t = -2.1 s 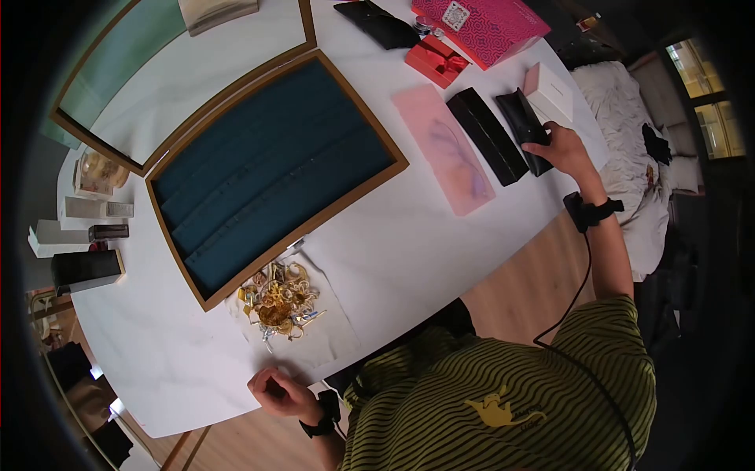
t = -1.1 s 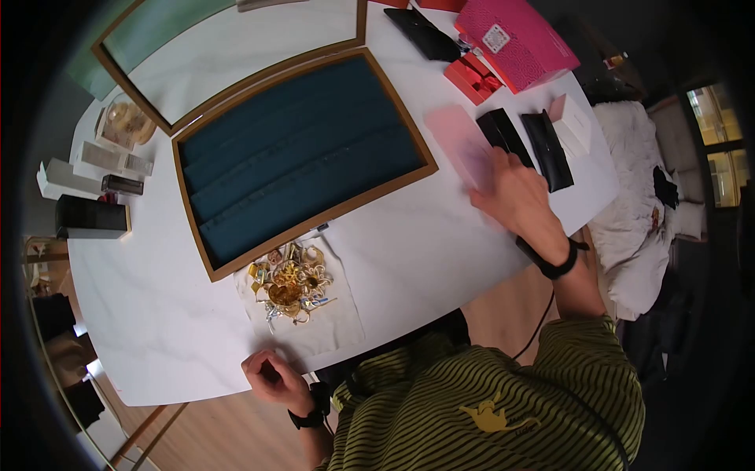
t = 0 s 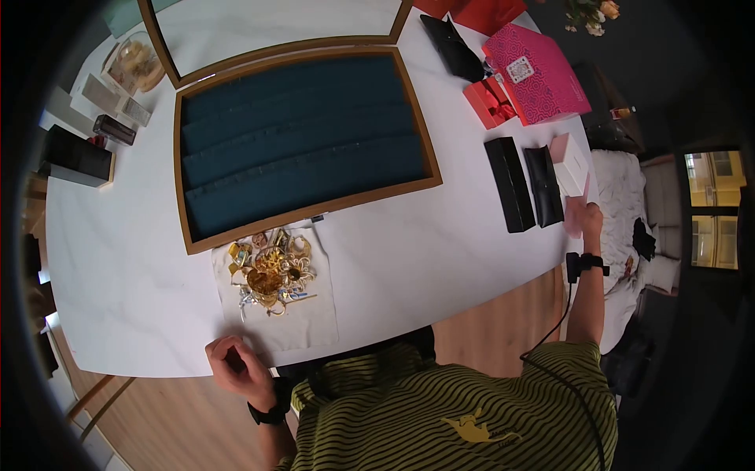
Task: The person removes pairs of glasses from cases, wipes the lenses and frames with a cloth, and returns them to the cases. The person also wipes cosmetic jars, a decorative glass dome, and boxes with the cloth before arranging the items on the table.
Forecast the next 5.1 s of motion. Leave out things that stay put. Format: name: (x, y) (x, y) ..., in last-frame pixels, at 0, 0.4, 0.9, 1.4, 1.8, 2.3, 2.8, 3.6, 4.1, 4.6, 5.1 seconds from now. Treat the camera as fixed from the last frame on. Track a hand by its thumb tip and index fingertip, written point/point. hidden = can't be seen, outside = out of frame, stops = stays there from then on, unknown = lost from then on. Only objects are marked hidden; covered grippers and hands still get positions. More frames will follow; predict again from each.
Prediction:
red gift box base: (487, 105) (487, 105) (487, 105) (482, 112) (443, 172) (311, 312) (312, 14) (185, 5) (102, 49) hidden hidden
red gift box lid with bow: (494, 100) (494, 100) (494, 100) (495, 107) (473, 176) (338, 301) (463, 15) outside hidden hidden hidden
left hand: (235, 342)/(234, 340) (235, 340)/(235, 339) (237, 340)/(236, 339) (238, 341)/(236, 340) (269, 363)/(260, 355) (316, 337)/(308, 295) (536, 10)/outside outside unknown
right hand: (572, 201)/(585, 212) (533, 192)/(550, 182) (497, 137)/(527, 124) (479, 124)/(502, 112) (451, 217)/(462, 152) (335, 340)/(331, 276) (444, 146)/outside unknown

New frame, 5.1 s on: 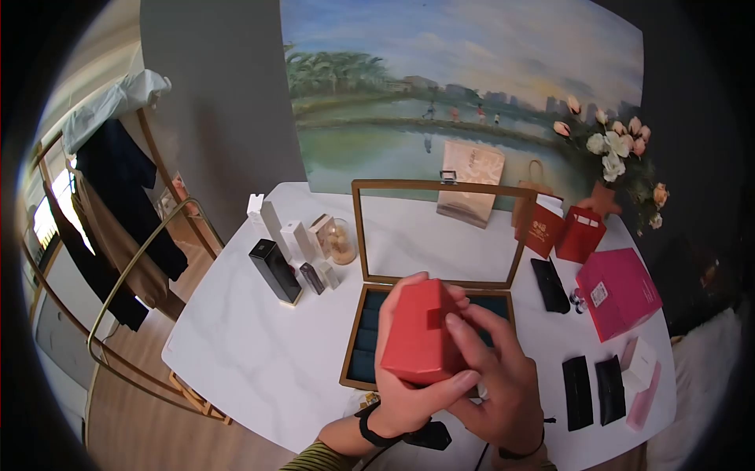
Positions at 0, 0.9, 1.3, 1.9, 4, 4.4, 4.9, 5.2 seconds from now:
red gift box base: (415, 332) (426, 327) (428, 327) (424, 332) (410, 330) (410, 311) (419, 319) (425, 323)
red gift box lid with bow: (452, 329) (459, 316) (460, 316) (456, 322) (445, 324) (449, 316) (470, 307) (483, 301)
right hand: (438, 383)/(449, 320) (442, 383)/(460, 305) (441, 386)/(463, 304) (440, 387)/(458, 314) (422, 386)/(446, 316) (440, 347)/(463, 290) (446, 357)/(477, 295) (450, 356)/(487, 292)

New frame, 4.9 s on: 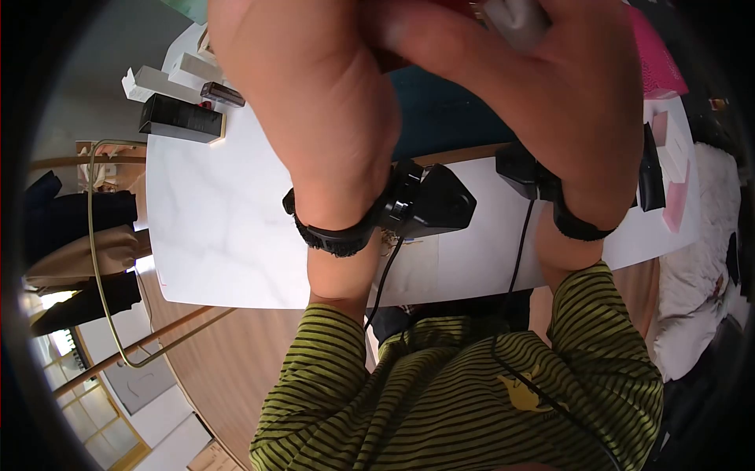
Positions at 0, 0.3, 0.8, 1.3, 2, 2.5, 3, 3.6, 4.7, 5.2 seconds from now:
red gift box base: outside outside outside (420, 8) (491, 247) (487, 248) (496, 246) stops
red gift box lid with bow: outside outside hidden outside (529, 224) (533, 214) stops
folding metal-framed glasses: hidden hidden outside outside (500, 251) (491, 251) (495, 250) (510, 258) (519, 259) (516, 264)
small white cleaning cloth: (516, 20) (524, 23) (562, 21) (599, 22) hidden hidden hidden hidden (545, 275) (552, 274)

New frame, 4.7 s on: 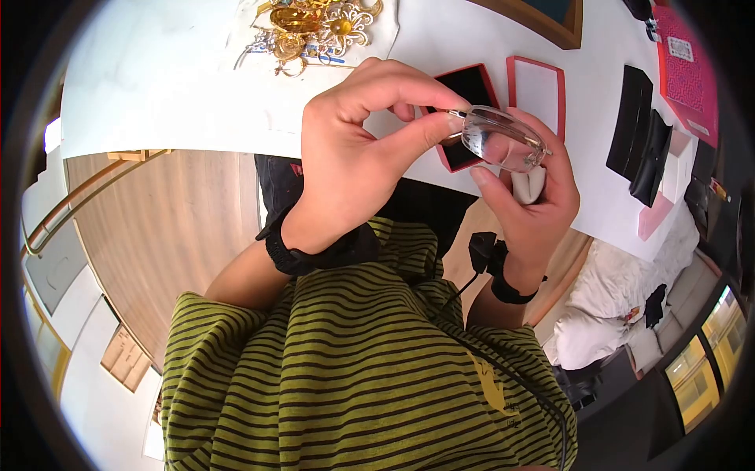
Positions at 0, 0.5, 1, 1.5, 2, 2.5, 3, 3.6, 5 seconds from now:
folding metal-framed glasses: (501, 138) (498, 141) (502, 130) (472, 119) (446, 126) (442, 127) (418, 125) (434, 140) (410, 110)
small white cleaning cloth: (528, 184) (545, 185) (534, 189) (517, 185) (509, 188) (506, 189) (582, 209) (573, 225) (551, 177)
left hand: (442, 124)/(449, 107) (430, 120)/(440, 101) (419, 105)/(448, 83) (438, 121)/(461, 108) (447, 147)/(438, 136) (446, 143)/(436, 132) (425, 135)/(425, 122) (443, 151)/(451, 128) (430, 115)/(429, 96)
right hand: (486, 162)/(514, 114) (485, 173)/(518, 136) (480, 177)/(502, 152) (450, 180)/(478, 146) (439, 192)/(467, 150) (439, 198)/(470, 140) (560, 202)/(591, 204) (592, 248)/(549, 141) (518, 163)/(552, 143)

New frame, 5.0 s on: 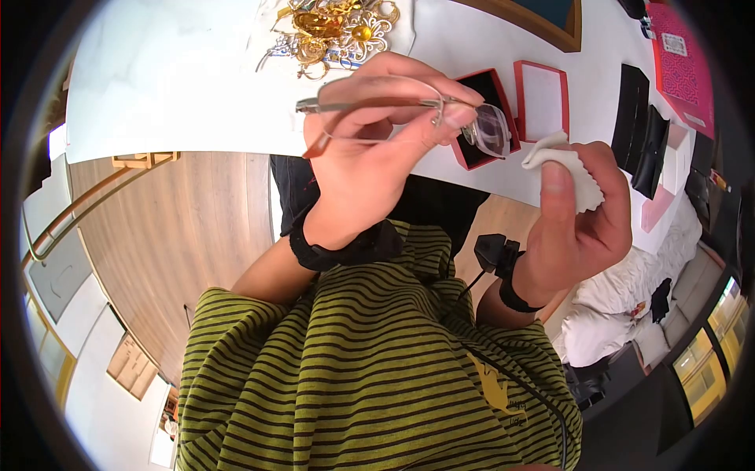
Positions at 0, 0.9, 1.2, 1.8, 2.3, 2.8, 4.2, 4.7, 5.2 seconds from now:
folding metal-framed glasses: (442, 114) (465, 130) (461, 145) (441, 110) (434, 111) (457, 142) (458, 145) (463, 159) (464, 158)
small white cleaning cloth: (564, 172) (549, 175) (519, 166) (539, 177) (530, 184) (544, 185) (524, 179) (537, 149) (564, 162)
left hand: (459, 119)/(460, 102) (475, 138)/(477, 119) (463, 141)/(465, 129) (444, 113)/(441, 92) (440, 117)/(442, 94) (462, 149)/(462, 131) (463, 151)/(470, 139) (473, 168)/(478, 150) (474, 176)/(480, 161)
right hand: (536, 160)/(564, 142) (519, 178)/(550, 158) (485, 163)/(518, 151) (501, 169)/(541, 163) (493, 175)/(529, 171) (504, 182)/(540, 168) (493, 174)/(521, 162) (520, 149)/(535, 130) (548, 161)/(564, 135)

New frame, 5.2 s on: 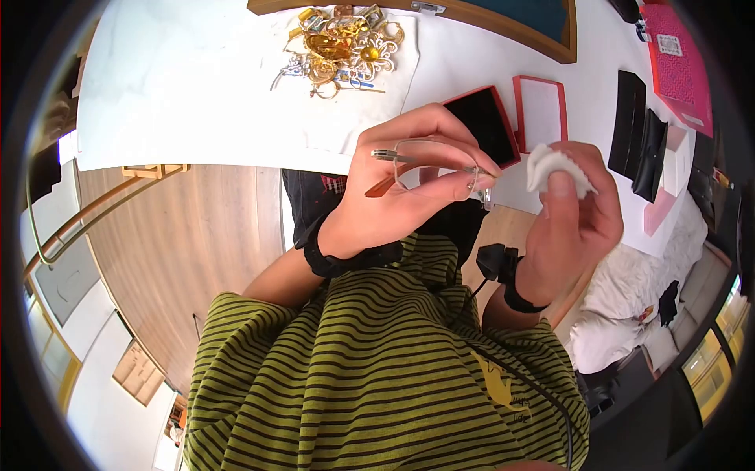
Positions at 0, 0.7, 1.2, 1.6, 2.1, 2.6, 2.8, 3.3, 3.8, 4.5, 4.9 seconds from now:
folding metal-framed glasses: (466, 172) (461, 189) (456, 170) (486, 189) (481, 213) (468, 211) (465, 195) (464, 185) (464, 178) (475, 173) (472, 170)
small white cleaning cloth: (557, 172) (494, 177) (524, 221) (532, 186) (527, 177) (522, 168) (538, 160) (509, 150) (493, 161) (508, 166) (510, 157)
left hand: (476, 188)/(480, 174) (473, 209)/(474, 186) (468, 177)/(466, 174) (452, 202)/(461, 189) (472, 225)/(465, 220) (458, 220)/(461, 216) (455, 206)/(457, 199) (456, 191)/(464, 187) (456, 178)/(467, 182) (460, 191)/(462, 184) (466, 184)/(464, 176)
right hand: (542, 172)/(556, 147) (475, 180)/(491, 157) (523, 193)/(534, 182) (474, 191)/(489, 144) (516, 168)/(513, 142) (518, 154)/(513, 120) (535, 152)/(551, 100) (509, 174)/(528, 149) (488, 181)/(494, 161) (484, 160)/(497, 150) (481, 155)/(496, 134)

